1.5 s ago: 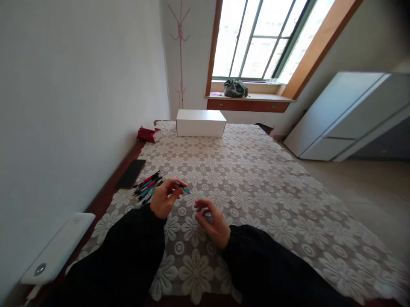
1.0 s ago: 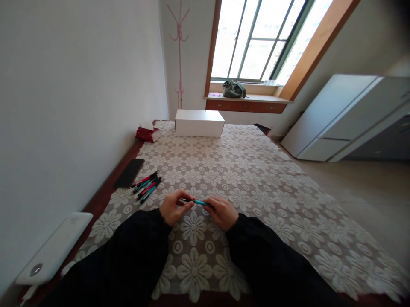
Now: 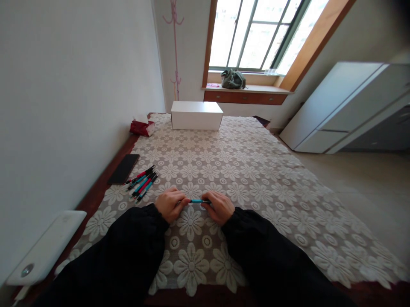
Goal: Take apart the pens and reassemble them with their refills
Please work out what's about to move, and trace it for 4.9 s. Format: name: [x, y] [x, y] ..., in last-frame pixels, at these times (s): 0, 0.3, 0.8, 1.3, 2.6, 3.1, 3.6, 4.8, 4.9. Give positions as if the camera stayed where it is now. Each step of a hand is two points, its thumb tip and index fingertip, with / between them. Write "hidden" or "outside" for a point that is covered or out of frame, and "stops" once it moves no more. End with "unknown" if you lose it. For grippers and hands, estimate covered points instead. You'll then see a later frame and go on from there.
teal pen (barrel): [197, 201] [198, 201] [198, 201] [198, 200] [213, 187] [213, 184] stops
black pen grip section: [190, 201] [188, 201] [189, 202] [187, 200] [185, 197] [187, 200] [184, 195] stops
thin white pen refill: hidden hidden hidden hidden [197, 197] [197, 202] [198, 204] [203, 205] [203, 205]
left hand: [189, 200]/[186, 206] [189, 203]/[187, 203] [188, 201]/[189, 203] [190, 205]/[191, 200] [186, 199]/[189, 200] [188, 202]/[191, 201] [182, 199]/[186, 195] [177, 200]/[183, 196] [177, 199]/[182, 195]
right hand: [203, 204]/[203, 203] [203, 203]/[203, 203] [202, 202]/[202, 202] [203, 202]/[202, 202] [214, 190]/[210, 186] [204, 199]/[203, 203] [205, 201]/[204, 204] [216, 191]/[211, 182] [217, 190]/[212, 183]

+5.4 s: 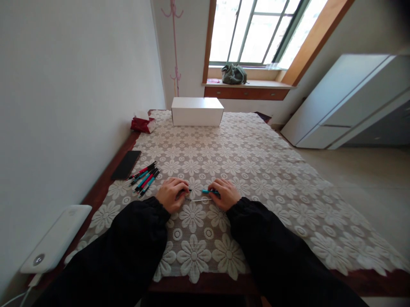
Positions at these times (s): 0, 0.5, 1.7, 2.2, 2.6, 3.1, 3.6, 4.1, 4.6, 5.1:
teal pen (barrel): [206, 192] [207, 190] [210, 191] [209, 192] [205, 195] [205, 194] [218, 181] [216, 183] stops
left hand: [183, 194]/[187, 194] [185, 201]/[185, 200] [184, 200]/[186, 200] [186, 202]/[189, 200] [192, 210]/[200, 199] [193, 214]/[201, 198] [190, 203]/[193, 200] [190, 201]/[192, 201] [187, 203]/[192, 199] [184, 200]/[188, 200]
right hand: [210, 193]/[209, 193] [211, 192]/[208, 192] [216, 190]/[211, 190] [214, 191]/[210, 192] [210, 194]/[206, 195] [207, 195]/[203, 193] [220, 183]/[220, 174] [217, 185]/[219, 177] [217, 188]/[215, 180] [217, 188]/[213, 179]

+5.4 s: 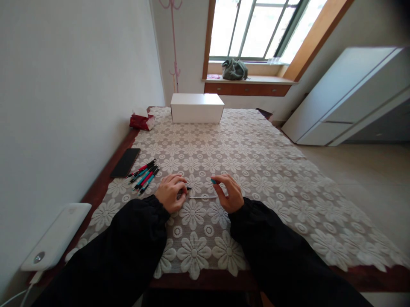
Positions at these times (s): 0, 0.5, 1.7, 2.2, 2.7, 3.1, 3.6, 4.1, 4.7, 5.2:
left hand: [183, 195]/[186, 195] [184, 195]/[186, 195] [181, 186]/[184, 187] [183, 194]/[185, 193] [184, 194]/[186, 193] [184, 194]/[185, 194] [185, 195]/[186, 195] [186, 195]/[187, 195] [191, 195]/[191, 196] [184, 190]/[188, 183]
right hand: [216, 185]/[211, 178] [211, 188]/[206, 187] [204, 195]/[207, 197] [205, 196]/[206, 197] [205, 196]/[207, 197] [205, 196]/[207, 198] [205, 195]/[207, 196] [204, 195]/[206, 196] [203, 197]/[199, 197] [206, 191]/[205, 193]

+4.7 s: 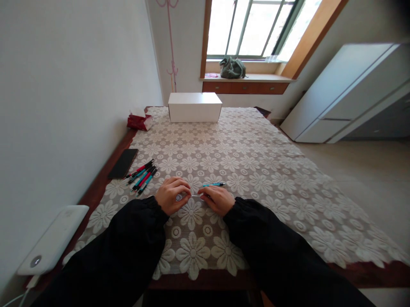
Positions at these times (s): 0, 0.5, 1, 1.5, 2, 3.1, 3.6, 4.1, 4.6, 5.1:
teal pen (barrel): [209, 185] [209, 185] [209, 185] [209, 185] [209, 185] [209, 185] [208, 186] [206, 188] [198, 195] [197, 196]
black pen grip section: [185, 187] [184, 187] [185, 189] [187, 190] [189, 190] [191, 195] [185, 188] [187, 191] [190, 195] [191, 196]
left hand: [190, 195]/[189, 196] [183, 190]/[186, 183] [184, 192]/[186, 189] [187, 193]/[190, 190] [189, 194]/[191, 191] [191, 198]/[194, 196] [185, 191]/[188, 190] [187, 193]/[190, 192] [193, 199]/[194, 195] [193, 200]/[195, 197]
right hand: [202, 196]/[198, 197] [205, 191]/[204, 193] [208, 189]/[207, 191] [205, 191]/[203, 193] [203, 194]/[201, 190] [202, 197]/[203, 200] [210, 189]/[203, 183] [206, 189]/[204, 189] [201, 197]/[197, 196] [201, 198]/[198, 198]

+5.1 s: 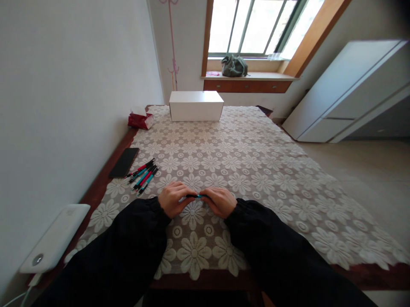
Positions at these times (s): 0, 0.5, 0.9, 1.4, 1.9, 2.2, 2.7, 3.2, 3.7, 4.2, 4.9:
teal pen (barrel): [199, 196] [199, 196] [200, 196] [199, 196] [199, 194] [199, 193] [200, 191] [200, 191] [199, 192] [200, 191] [198, 186]
black pen grip section: [192, 196] [192, 196] [192, 195] [191, 195] [190, 193] [190, 192] [194, 191] [192, 190] [193, 192] [194, 192] [188, 186]
left hand: [194, 200]/[196, 197] [195, 199]/[195, 196] [194, 198]/[195, 196] [195, 199]/[195, 197] [194, 197]/[194, 195] [193, 196]/[193, 194] [191, 191]/[189, 193] [192, 193]/[190, 191] [193, 195]/[191, 194] [192, 194]/[193, 195] [189, 189]/[190, 187]
right hand: [202, 198]/[199, 197] [201, 198]/[200, 197] [200, 199]/[199, 195] [201, 198]/[201, 198] [200, 197]/[202, 195] [201, 197]/[202, 194] [203, 193]/[203, 193] [203, 193]/[203, 191] [203, 194]/[202, 193] [203, 193]/[201, 191] [206, 188]/[205, 182]

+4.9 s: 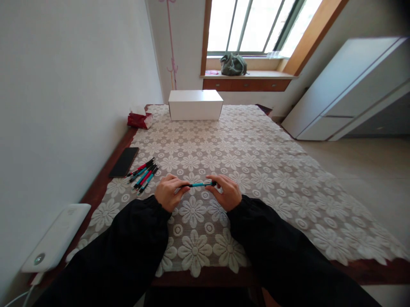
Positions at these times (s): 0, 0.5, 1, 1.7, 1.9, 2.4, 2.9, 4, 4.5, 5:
teal pen (barrel): [199, 185] [198, 187] [200, 187] [201, 185] [201, 184] [228, 165] [235, 167] stops
black pen grip section: [188, 185] [188, 187] [189, 187] [192, 186] [192, 186] [218, 166] [226, 165] stops
teal pen with black grip: [147, 181] [147, 181] [147, 181] [147, 181] [147, 181] hidden hidden [198, 193] stops
left hand: [190, 188]/[190, 186] [190, 188]/[190, 187] [191, 190]/[191, 188] [190, 188]/[190, 191] [190, 188]/[189, 191] [159, 175]/[158, 169] [157, 176]/[157, 171] [190, 193]/[191, 192] [189, 192]/[187, 200] [190, 191]/[187, 200]
right hand: [207, 186]/[206, 181] [218, 183]/[206, 191] [219, 181]/[212, 190] [222, 177]/[214, 185] [220, 176]/[211, 184] [233, 169]/[235, 166] [241, 171]/[241, 170] [203, 193]/[205, 198] stops

